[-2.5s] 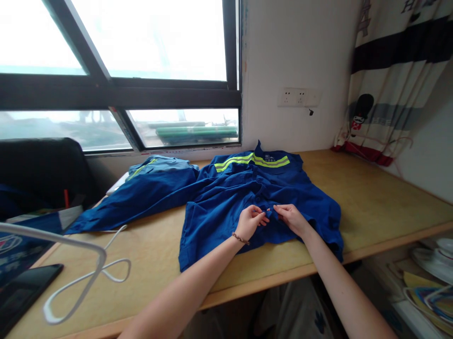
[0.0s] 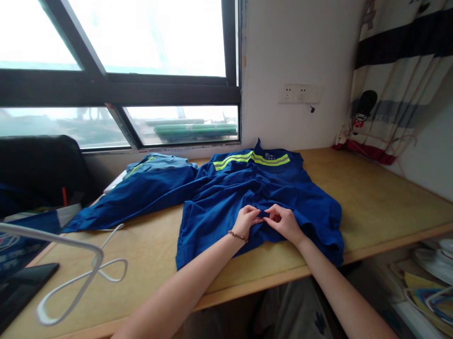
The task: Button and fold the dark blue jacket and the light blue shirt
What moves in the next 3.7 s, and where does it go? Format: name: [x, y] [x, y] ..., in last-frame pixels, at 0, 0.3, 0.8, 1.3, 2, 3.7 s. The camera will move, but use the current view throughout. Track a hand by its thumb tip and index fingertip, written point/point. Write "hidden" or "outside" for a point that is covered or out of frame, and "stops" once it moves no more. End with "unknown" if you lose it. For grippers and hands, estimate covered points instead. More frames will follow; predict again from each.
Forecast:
dark blue jacket with reflective stripes: [256, 190] [256, 190] [256, 190] [255, 190] [258, 190] [274, 220]
left hand: [262, 211]/[256, 212] [259, 211]/[254, 211] [261, 212]/[253, 209] [263, 216]/[254, 208] [264, 232]/[258, 208] [177, 247]/[184, 236]
right hand: [266, 218]/[266, 214] [266, 220]/[264, 213] [266, 218]/[263, 211] [265, 218]/[261, 210] [286, 230]/[274, 212] [381, 267]/[368, 256]

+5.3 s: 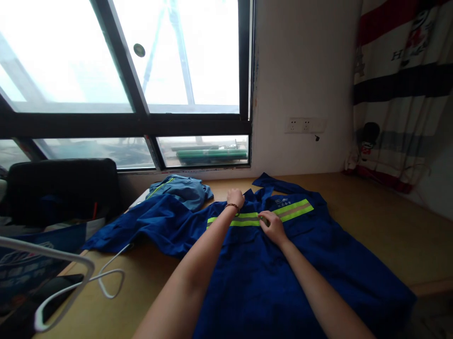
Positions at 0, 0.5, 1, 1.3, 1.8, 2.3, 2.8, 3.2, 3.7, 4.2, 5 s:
dark blue jacket with reflective stripes: [263, 259] [271, 248] [269, 251] [268, 249] [268, 251] [267, 250] [266, 250] [267, 249] [264, 251] [266, 249] [272, 246]
left hand: [246, 196]/[243, 196] [242, 170]/[242, 171] [249, 184]/[246, 185] [243, 172]/[238, 166] [248, 200]/[249, 193] [243, 186]/[241, 179] [257, 191]/[257, 188] [258, 188]/[256, 186] [251, 212]/[244, 204] [259, 208]/[259, 203] [267, 209]/[266, 209]
right hand: [264, 220]/[259, 216] [264, 212]/[264, 208] [262, 215]/[263, 223] [262, 215]/[261, 212] [264, 217]/[264, 212] [264, 215]/[264, 211] [263, 217]/[262, 213] [259, 219]/[260, 210] [256, 223]/[261, 210] [266, 214]/[270, 209] [273, 201]/[271, 204]

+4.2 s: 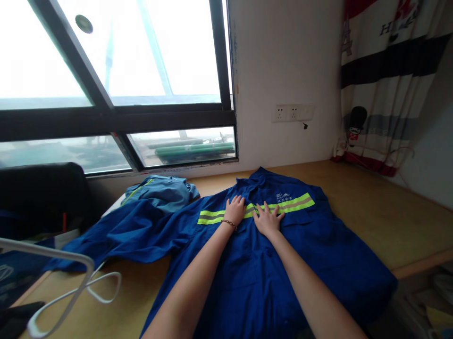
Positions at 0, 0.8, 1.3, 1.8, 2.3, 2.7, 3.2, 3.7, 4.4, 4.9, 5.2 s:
left hand: [246, 205]/[247, 199] [253, 206]/[253, 206] [249, 204]/[246, 207] [250, 207]/[248, 210] [248, 206]/[252, 201] [245, 208]/[244, 194] [246, 209]/[240, 199] [258, 194]/[252, 191] [247, 182]/[248, 181] [248, 183]/[249, 187] [258, 192]/[255, 189]
right hand: [253, 211]/[258, 204] [261, 196]/[259, 199] [255, 207]/[251, 205] [261, 201]/[257, 200] [259, 205]/[251, 202] [251, 208]/[251, 201] [257, 204]/[259, 206] [259, 203]/[256, 201] [252, 198]/[255, 186] [246, 211]/[248, 203] [256, 205]/[258, 198]

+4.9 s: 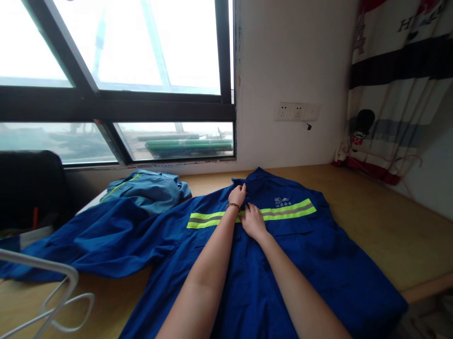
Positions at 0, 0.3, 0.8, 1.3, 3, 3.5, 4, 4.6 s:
dark blue jacket with reflective stripes: [253, 251] [253, 252] [254, 252] [254, 250] [262, 255] [263, 256] [263, 256] [257, 261]
left hand: [245, 185]/[246, 189] [256, 196]/[253, 191] [253, 192]/[251, 194] [246, 194]/[245, 186] [268, 221]/[262, 208] unknown
right hand: [242, 216]/[245, 207] [253, 209]/[255, 202] [256, 213]/[251, 211] [253, 211]/[253, 202] [327, 178]/[307, 180] unknown

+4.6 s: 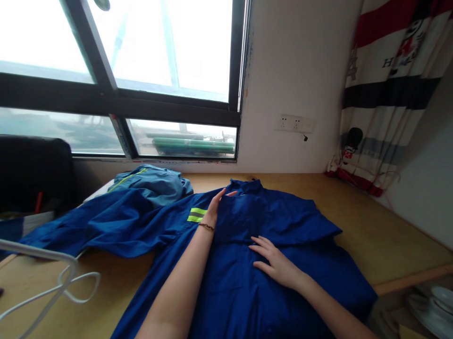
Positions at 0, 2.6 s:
left hand: [226, 190]/[237, 193] [236, 233]/[238, 220]
right hand: [256, 266]/[249, 248] [270, 221]/[266, 217]

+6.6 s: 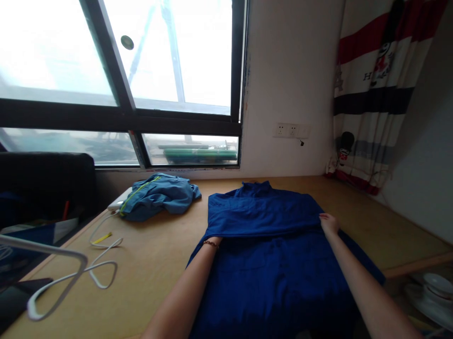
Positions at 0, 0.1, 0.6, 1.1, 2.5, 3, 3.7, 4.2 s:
dark blue jacket with reflective stripes: [269, 245] [268, 245] [269, 245] [269, 245] [266, 236] [264, 217] [265, 264] [268, 248]
right hand: [320, 219]/[320, 216] [320, 218]/[319, 215] [322, 210]/[316, 206] [321, 215]/[317, 211] [304, 198]/[305, 197] [306, 158]/[308, 156] [350, 274]/[344, 260] [337, 250]/[325, 240]

